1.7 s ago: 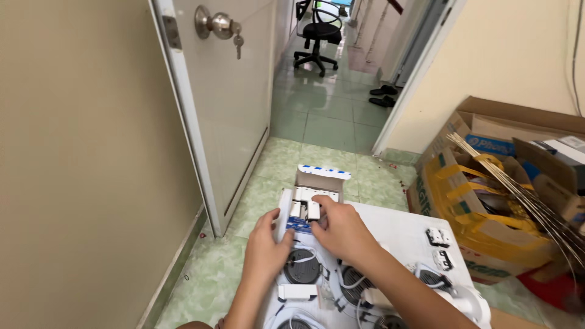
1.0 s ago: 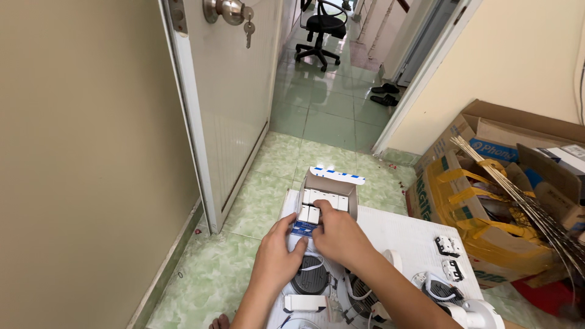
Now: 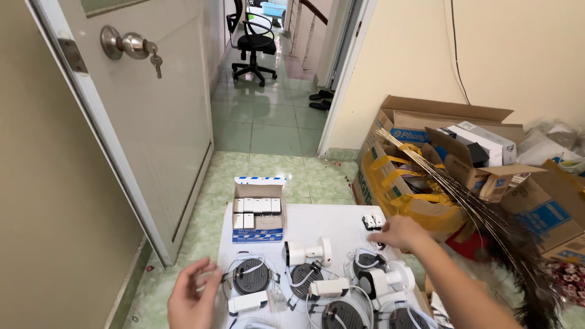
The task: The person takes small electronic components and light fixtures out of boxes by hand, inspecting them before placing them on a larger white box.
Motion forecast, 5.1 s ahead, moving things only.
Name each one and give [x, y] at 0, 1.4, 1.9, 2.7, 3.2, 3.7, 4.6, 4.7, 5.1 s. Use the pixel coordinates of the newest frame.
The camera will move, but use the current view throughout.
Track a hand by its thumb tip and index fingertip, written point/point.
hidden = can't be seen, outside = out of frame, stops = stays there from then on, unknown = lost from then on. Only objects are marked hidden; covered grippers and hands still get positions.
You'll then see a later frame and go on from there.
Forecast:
white and black rocker switch module: [378, 242] outside outside outside outside outside outside outside outside
left hand: [219, 272]/[208, 259] outside outside outside outside outside outside outside outside
right hand: [366, 237]/[383, 235] outside/[411, 327] outside/[413, 323] outside/[424, 322] outside/[412, 326] outside/[433, 318] outside/[420, 321] outside/[423, 323] outside/[432, 321]

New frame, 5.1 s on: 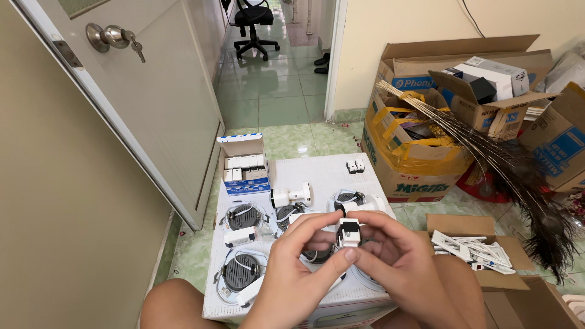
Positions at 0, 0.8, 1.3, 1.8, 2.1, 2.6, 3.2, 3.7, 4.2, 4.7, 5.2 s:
left hand: [352, 252]/[344, 218] [341, 256]/[342, 214] [351, 255]/[344, 215] [349, 256]/[346, 218] [340, 247]/[338, 221] [334, 237]/[335, 220] [345, 247]/[337, 219] [354, 251]/[341, 221] [340, 244]/[332, 219] [337, 240]/[336, 230] [333, 236]/[342, 230]
right hand: [352, 255]/[352, 217] [355, 253]/[349, 224] [347, 260]/[348, 220] [347, 257]/[348, 222] [343, 258]/[346, 220] [341, 260]/[344, 221] [344, 255]/[344, 217] stops

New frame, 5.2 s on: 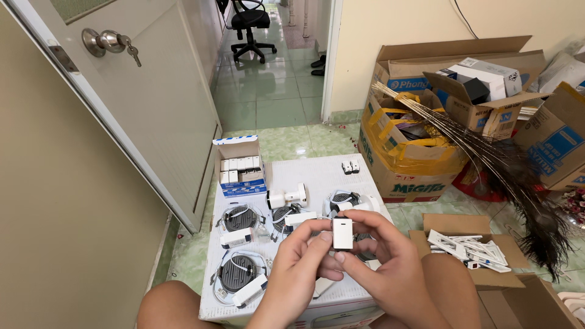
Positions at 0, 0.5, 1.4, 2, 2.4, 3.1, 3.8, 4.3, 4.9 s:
white and black rocker switch module: [342, 234] [337, 240] [338, 240] [340, 230] [326, 213] [260, 182] [244, 173] stops
left hand: [328, 235]/[337, 229] [334, 225]/[341, 237] [333, 226]/[347, 241] [343, 241]/[343, 240] [327, 223]/[322, 228] [257, 186]/[258, 184] [225, 190]/[219, 180] stops
right hand: [340, 255]/[345, 218] [336, 258]/[340, 222] [338, 259]/[340, 222] [338, 249]/[344, 214] [326, 230]/[326, 195] [262, 193]/[254, 170] [242, 181]/[242, 167] [244, 167]/[241, 156] [343, 176]/[334, 166]

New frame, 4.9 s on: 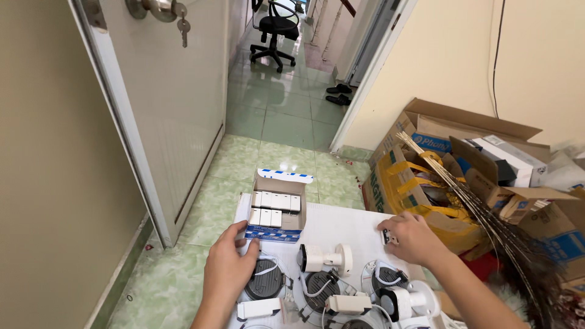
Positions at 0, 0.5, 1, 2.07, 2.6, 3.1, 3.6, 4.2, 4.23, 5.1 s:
white and black rocker switch module: [388, 236] [373, 283] [384, 304] [415, 264] [398, 269] [409, 267] [405, 271] [408, 272] stops
left hand: [254, 241]/[248, 224] [324, 280]/[319, 267] [404, 328]/[395, 281] [438, 285]/[428, 243] [404, 287]/[392, 250] [417, 287]/[411, 246] [423, 289]/[404, 258] [425, 294]/[405, 258] [425, 294]/[403, 258] [426, 297]/[412, 259]
right hand: [391, 246]/[379, 230] [389, 264]/[367, 274] [401, 303]/[380, 282] [424, 281]/[408, 246] [410, 287]/[392, 246] [415, 288]/[411, 249] [416, 290]/[408, 254] [418, 288]/[402, 256] [416, 289]/[404, 255] [428, 291]/[398, 265]

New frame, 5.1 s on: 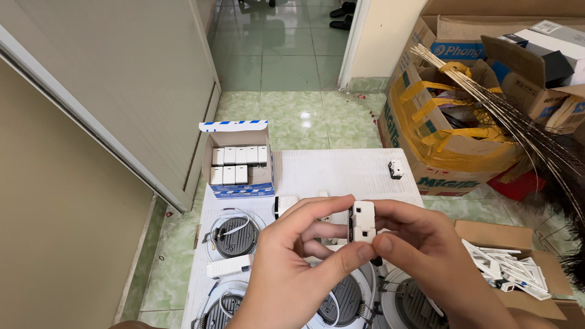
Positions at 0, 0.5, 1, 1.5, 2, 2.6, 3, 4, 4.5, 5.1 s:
white and black rocker switch module: [362, 222] [369, 216] [357, 223] [358, 223] [361, 218] [357, 225] [347, 226] [354, 231] [352, 226] [354, 234]
left hand: [367, 248]/[355, 203] [370, 248]/[357, 201] [363, 245]/[353, 204] [358, 244]/[354, 211] [360, 248]/[350, 194] [363, 250]/[350, 198] [363, 246]/[348, 199] [351, 238]/[338, 211] [359, 246]/[338, 209] [375, 260]/[345, 212]
right hand: [374, 239]/[351, 210] [372, 238]/[369, 197] [366, 242]/[352, 199] [364, 240]/[351, 204] [359, 245]/[358, 196] [352, 250]/[356, 197] [358, 247]/[352, 203] [347, 252]/[359, 209] [353, 246]/[362, 196] [374, 251]/[355, 208]

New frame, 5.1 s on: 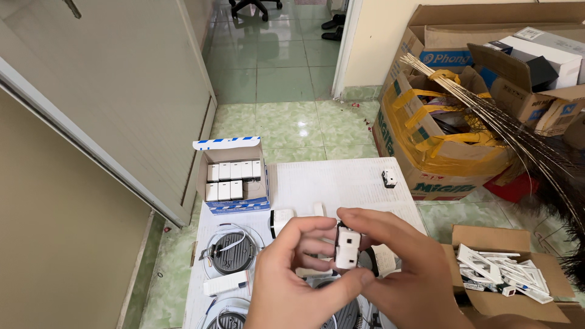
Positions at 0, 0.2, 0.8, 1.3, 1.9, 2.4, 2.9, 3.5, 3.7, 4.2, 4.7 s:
white and black rocker switch module: [346, 248] [343, 246] [351, 243] [351, 244] [336, 255] [340, 247] [337, 254] [348, 252] [379, 283] [365, 306] [387, 303]
left hand: [367, 273]/[337, 226] [358, 265]/[338, 224] [349, 259]/[347, 220] [332, 248]/[343, 229] [328, 241]/[349, 229] [344, 264]/[353, 228] [331, 245]/[349, 228] [353, 267]/[348, 240] [329, 244]/[334, 235] [328, 253]/[332, 246] [257, 235]/[293, 261]
right hand: [367, 264]/[346, 223] [351, 254]/[344, 222] [343, 262]/[352, 218] [335, 272]/[361, 213] [331, 276]/[342, 228] [338, 264]/[342, 221] [337, 273]/[343, 220] [340, 275]/[352, 212] [376, 323]/[352, 220] outside/[336, 243] [391, 321]/[360, 234]

